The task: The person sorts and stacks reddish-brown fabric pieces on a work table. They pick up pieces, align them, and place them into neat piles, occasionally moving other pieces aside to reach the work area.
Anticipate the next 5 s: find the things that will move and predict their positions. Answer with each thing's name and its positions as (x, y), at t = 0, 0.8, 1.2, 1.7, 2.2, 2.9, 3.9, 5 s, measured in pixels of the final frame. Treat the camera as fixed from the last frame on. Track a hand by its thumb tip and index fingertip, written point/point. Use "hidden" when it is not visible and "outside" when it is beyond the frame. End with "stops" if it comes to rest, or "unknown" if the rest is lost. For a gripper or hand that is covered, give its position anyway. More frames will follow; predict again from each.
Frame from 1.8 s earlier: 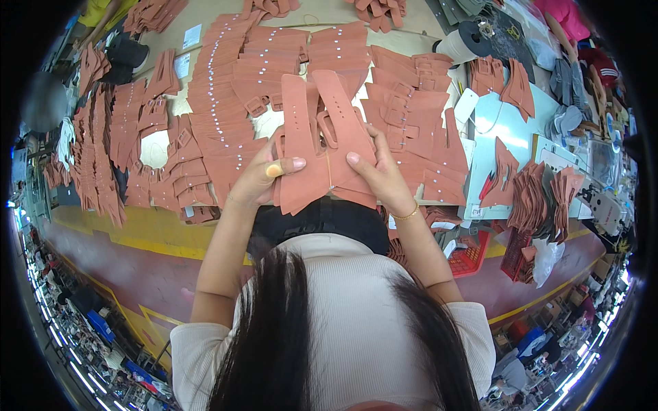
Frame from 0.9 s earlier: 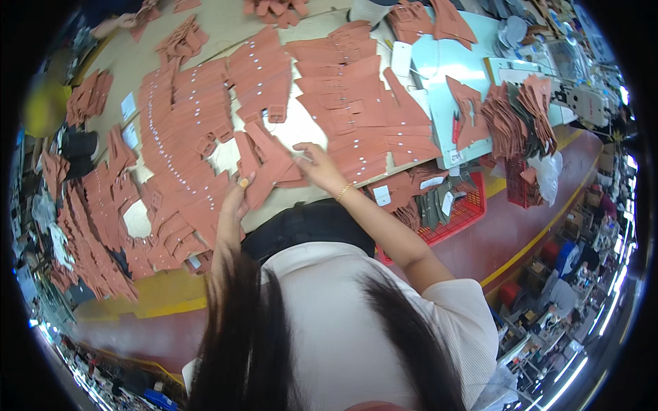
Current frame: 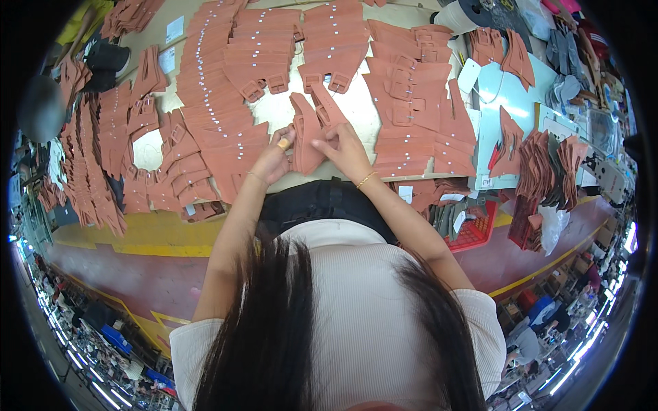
left hand: (293, 129)/(294, 129) (309, 132)/(301, 128) (319, 136)/(300, 128) (294, 134)/(285, 133) (288, 151)/(281, 129) (304, 172)/(274, 138) (295, 190)/(266, 156) (310, 164)/(283, 128)
right hand: (315, 144)/(331, 138) (333, 143)/(336, 131) (339, 139)/(348, 117) (350, 141)/(351, 131) (327, 187)/(333, 184) (302, 206)/(300, 204) (302, 179)/(301, 174) (497, 56)/(491, 57)

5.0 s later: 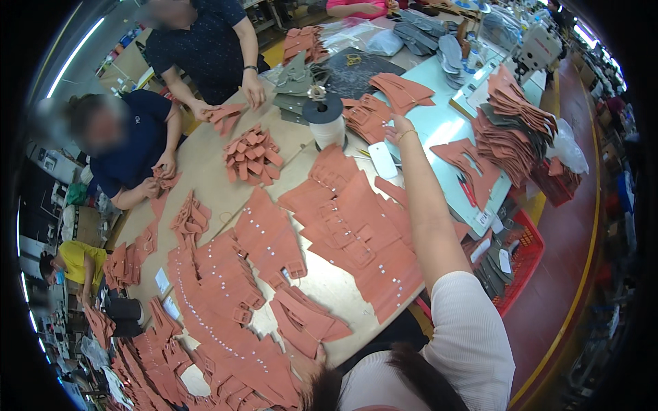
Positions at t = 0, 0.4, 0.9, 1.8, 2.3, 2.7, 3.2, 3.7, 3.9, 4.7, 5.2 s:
bundle of reddish-brown buckled pieces: (367, 117) (364, 108) (365, 82) (277, 360) (262, 365) (262, 360) (264, 352) (273, 335) (277, 328) (254, 337) (214, 334)
thin yellow rubber band: hidden hidden hidden hidden hidden (269, 339) (269, 333) (276, 319) (273, 317) (245, 329) (230, 334)
left hand: (325, 345)/(283, 331) (325, 342)/(284, 328) (324, 339)/(281, 328) (261, 378)/(277, 331) (245, 378)/(264, 334) (228, 369)/(261, 331) (281, 379)/(274, 334) (244, 353)/(264, 328) (268, 350)/(269, 321) (232, 351)/(251, 319) (225, 357)/(209, 338)
right hand: (388, 113)/(388, 118) (364, 102)/(368, 99) (394, 97)/(397, 74) (309, 330)/(315, 284) (303, 374)/(287, 329) (297, 339)/(287, 319) (305, 325)/(290, 307) (319, 307)/(297, 285) (311, 312)/(294, 289) (281, 351)/(267, 330) (323, 306)/(325, 285)

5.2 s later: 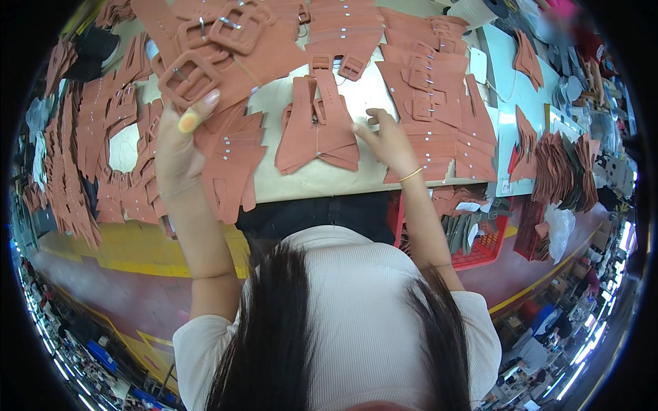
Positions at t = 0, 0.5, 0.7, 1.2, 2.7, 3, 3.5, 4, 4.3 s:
bundle of reddish-brown strap pieces: (318, 132) (317, 124) (354, 109) (416, 109) (305, 128) (296, 126) (264, 126) (300, 123) (259, 121)
bundle of reddish-brown buckled pieces: (228, 53) (184, 115) (199, 114) (313, 143) hidden hidden (323, 151) stops
thin yellow rubber band: (318, 141) (362, 127) (381, 123) (426, 113) (315, 138) (305, 137) (275, 137) (297, 127) (308, 130)
thin yellow rubber band: (245, 70) (202, 121) (221, 132) (312, 156) hidden hidden hidden hidden hidden
left hand: (214, 96)/(206, 65) (180, 144)/(172, 120) (194, 153)/(188, 125) (294, 162)/(286, 141) (277, 151)/(300, 119) (264, 152)/(297, 118) (245, 167)/(272, 141) (255, 154)/(291, 139) (239, 152)/(258, 129)
right hand: (355, 121)/(368, 105) (319, 152)/(304, 120) (359, 131)/(370, 97) (432, 129)/(432, 115) (343, 159)/(344, 149) (348, 152)/(347, 141) (292, 160)/(304, 153) (294, 154)/(304, 149) (331, 147)/(336, 136)

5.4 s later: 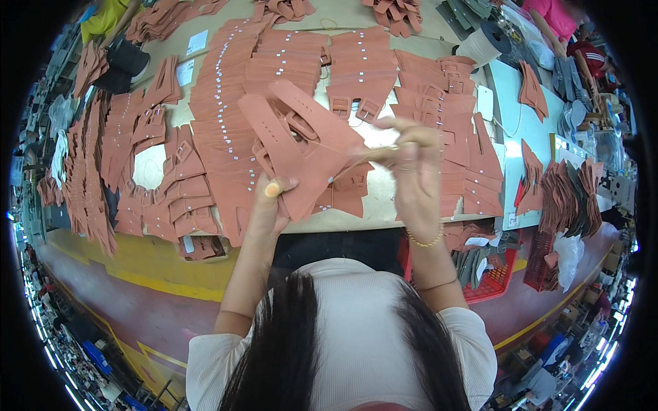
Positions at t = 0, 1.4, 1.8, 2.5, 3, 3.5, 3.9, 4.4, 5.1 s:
bundle of reddish-brown strap pieces: (305, 150) (236, 157) (233, 167) (302, 140) (328, 151) (348, 141) stops
bundle of reddish-brown buckled pieces: (347, 191) (347, 191) (326, 182) (344, 204) (389, 209) (321, 192) (318, 178) (332, 211) (330, 213)
thin yellow rubber band: (372, 151) (388, 114) stops
thin yellow rubber band: hidden (332, 196) (333, 195) hidden hidden (346, 191) (336, 179) (340, 204) (361, 104)
left hand: (293, 178)/(295, 151) (216, 193)/(225, 158) (214, 202)/(224, 167) (280, 169)/(289, 138) (309, 161)/(288, 139) (328, 207)/(325, 172) (324, 200)/(312, 162) (318, 215)/(317, 178) (288, 228)/(301, 203)
right hand: (401, 143)/(395, 136) (352, 170)/(366, 149) (339, 184)/(364, 155) (357, 209)/(375, 193) (409, 229)/(431, 198) (366, 170)/(391, 144) (342, 189)/(349, 186) (360, 220)/(361, 210) (361, 102)/(368, 103)

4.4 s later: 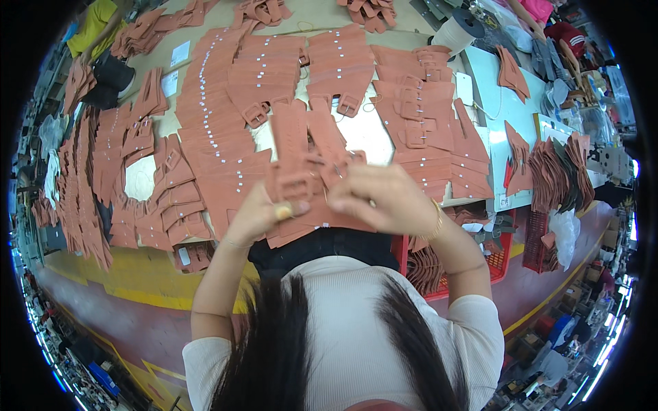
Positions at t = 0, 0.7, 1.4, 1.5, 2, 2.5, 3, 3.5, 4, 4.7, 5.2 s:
bundle of reddish-brown buckled pieces: (311, 188) (307, 203) (320, 172) (321, 174) (319, 171) (318, 174) (319, 173) (324, 171) (328, 169) (329, 168) (348, 179)
thin yellow rubber band: (325, 192) (340, 98) hidden hidden hidden hidden hidden hidden hidden hidden hidden
left hand: (305, 207)/(302, 172) (277, 223)/(289, 199) (313, 190)/(303, 162) (315, 195)/(305, 167) (299, 186)/(275, 162) (295, 190)/(281, 178) (280, 181)/(288, 179) (275, 184)/(284, 181) (282, 188)/(286, 186) (282, 188)/(287, 184) (304, 205)/(302, 200)
right hand: (346, 205)/(346, 196) (340, 96)/(347, 97) (352, 145)/(353, 140) (351, 158)/(351, 148) (345, 181)/(363, 157) (338, 181)/(356, 157) (340, 173)/(346, 162) (340, 178)/(347, 163) (335, 178)/(344, 161) (336, 178)/(347, 158) (376, 180)/(380, 161)

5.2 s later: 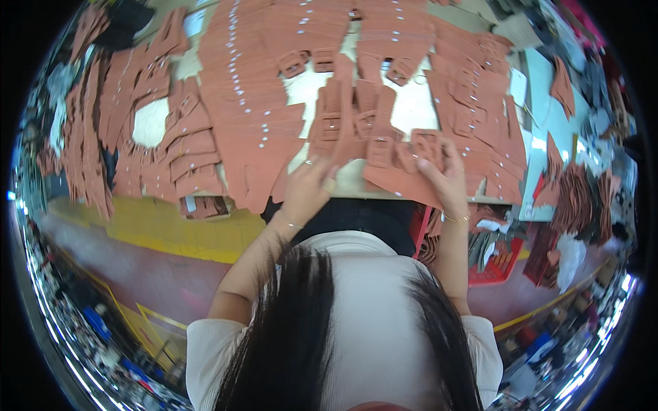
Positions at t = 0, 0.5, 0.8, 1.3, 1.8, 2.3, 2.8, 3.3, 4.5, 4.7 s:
bundle of reddish-brown strap pieces: (360, 113) (360, 113) (360, 113) (360, 113) (370, 137) (458, 176) stops
bundle of reddish-brown buckled pieces: (403, 162) (385, 157) (415, 172) (368, 147) (389, 144) (411, 169) (441, 170) stops
single reddish-brown fabric piece: (344, 123) (343, 129) (355, 131) (345, 123) (325, 112) (344, 114) (379, 124) (500, 165) (495, 168) (495, 169)
left hand: (333, 171)/(331, 165) (324, 151)/(328, 157) (304, 136)/(321, 152) (308, 140)/(319, 152) (290, 149)/(288, 136) (320, 138)/(318, 139) (357, 141)/(351, 123) (485, 169)/(481, 168) (477, 175)/(467, 177) (477, 174)/(467, 177)
right hand: (419, 161)/(425, 141) (429, 166)/(436, 138) (422, 173)/(427, 147) (385, 148)/(389, 135) (377, 149)/(381, 134) (389, 148)/(387, 135) (417, 186)/(413, 172) (438, 214)/(435, 203) (482, 204)/(479, 197) (481, 205)/(478, 197)

